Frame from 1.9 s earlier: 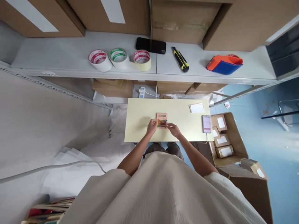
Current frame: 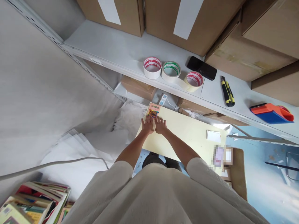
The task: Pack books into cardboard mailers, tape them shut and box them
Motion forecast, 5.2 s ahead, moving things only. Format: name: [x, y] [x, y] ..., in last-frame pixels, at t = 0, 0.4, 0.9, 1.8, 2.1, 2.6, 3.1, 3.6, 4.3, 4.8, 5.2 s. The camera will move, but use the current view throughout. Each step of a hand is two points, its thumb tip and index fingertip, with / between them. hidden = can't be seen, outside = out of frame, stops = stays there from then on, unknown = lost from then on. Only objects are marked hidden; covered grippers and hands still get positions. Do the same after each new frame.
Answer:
orange and blue tape dispenser: [272, 114] [272, 114] [272, 114] [261, 122] [213, 147] [207, 151] [209, 155] [209, 155] hidden hidden hidden
left hand: [153, 130]/[153, 116] [157, 131]/[156, 117] [178, 124]/[180, 113] [201, 134]/[205, 124] [192, 141]/[194, 133] [181, 147]/[180, 140] [150, 166]/[149, 156] [109, 203]/[108, 191] [107, 205]/[99, 194] [108, 197]/[102, 187] [106, 199]/[102, 187]
right hand: [156, 130]/[154, 117] [166, 136]/[166, 125] [229, 131]/[231, 121] [255, 132]/[253, 124] [211, 151]/[209, 147] [202, 155]/[201, 152] [173, 158]/[171, 157] [131, 187]/[130, 186] [115, 175]/[113, 168] [111, 168]/[111, 165] [109, 175]/[108, 171]

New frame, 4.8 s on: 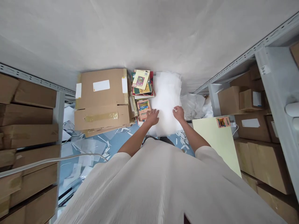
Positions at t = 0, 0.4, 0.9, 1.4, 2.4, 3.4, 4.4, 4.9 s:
white foam sheet: [167, 103] [167, 103] [167, 104] [166, 104] hidden [168, 103] [171, 104] [185, 125]
left hand: [158, 118]/[159, 111] [157, 118]/[159, 111] [157, 118]/[159, 112] [157, 118]/[159, 112] [156, 115]/[158, 108] [157, 113]/[157, 106] [160, 113]/[162, 106] [177, 126]/[182, 121]

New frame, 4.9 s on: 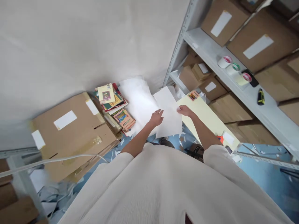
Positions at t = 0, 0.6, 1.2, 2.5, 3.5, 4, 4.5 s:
small orange book: [193, 96] [193, 96] [193, 96] [193, 93] [202, 115] [199, 119] [199, 120]
white foam sheet: [167, 113] [190, 117] [191, 112] [197, 119] [201, 122] [198, 124] [200, 124]
left hand: [162, 117]/[163, 111] [187, 125]/[191, 119] [191, 126]/[192, 120] [188, 96]/[187, 93] [195, 115]/[196, 115] [191, 119]/[191, 120] [191, 120]/[192, 118]
right hand: [176, 111]/[180, 111] [198, 119]/[198, 120] [208, 117]/[207, 114] [198, 126]/[198, 123] [201, 129]/[201, 127] [201, 132]/[203, 131] [203, 129]/[203, 130]

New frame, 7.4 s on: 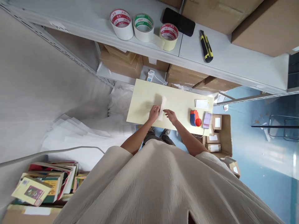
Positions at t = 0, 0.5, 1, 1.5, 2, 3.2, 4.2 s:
small orange book: hidden [159, 107] [158, 105] [147, 93] [143, 91] [147, 97] [147, 97]
white foam sheet: [162, 108] [159, 109] [158, 107] [147, 95] [144, 93] [147, 97] [147, 97]

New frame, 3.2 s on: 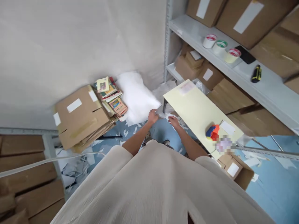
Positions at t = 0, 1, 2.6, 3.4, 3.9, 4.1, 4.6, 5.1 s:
large flattened cardboard box: [80, 116] [80, 116] [63, 117] [66, 115] [60, 115] [59, 114] [59, 116] [61, 117]
small cardboard mailer with white labels: hidden hidden [73, 130] [73, 130] [69, 131] [70, 131] [76, 132] [82, 133]
left hand: [157, 115]/[158, 110] [97, 135]/[96, 127] [53, 129]/[59, 124] [66, 126]/[72, 122] [59, 122]/[64, 119] [59, 122]/[64, 119] [63, 123]/[67, 121] [70, 126]/[73, 123]
right hand: [167, 118]/[168, 118] [111, 126]/[113, 125] unknown

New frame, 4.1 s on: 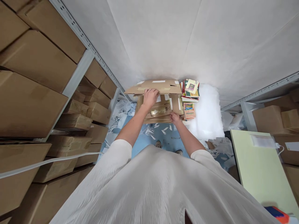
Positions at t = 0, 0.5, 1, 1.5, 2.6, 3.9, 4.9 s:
large flattened cardboard box: [155, 86] [155, 88] [155, 90] [156, 90] [161, 96] hidden hidden
small cardboard mailer with white labels: [159, 106] [165, 111] [172, 117] [184, 113] [240, 134] outside outside
left hand: [158, 95]/[160, 94] [158, 97]/[160, 97] [158, 102]/[161, 100] [159, 103]/[161, 101] [209, 113]/[211, 106] [285, 156]/[286, 157] [288, 166]/[287, 165]

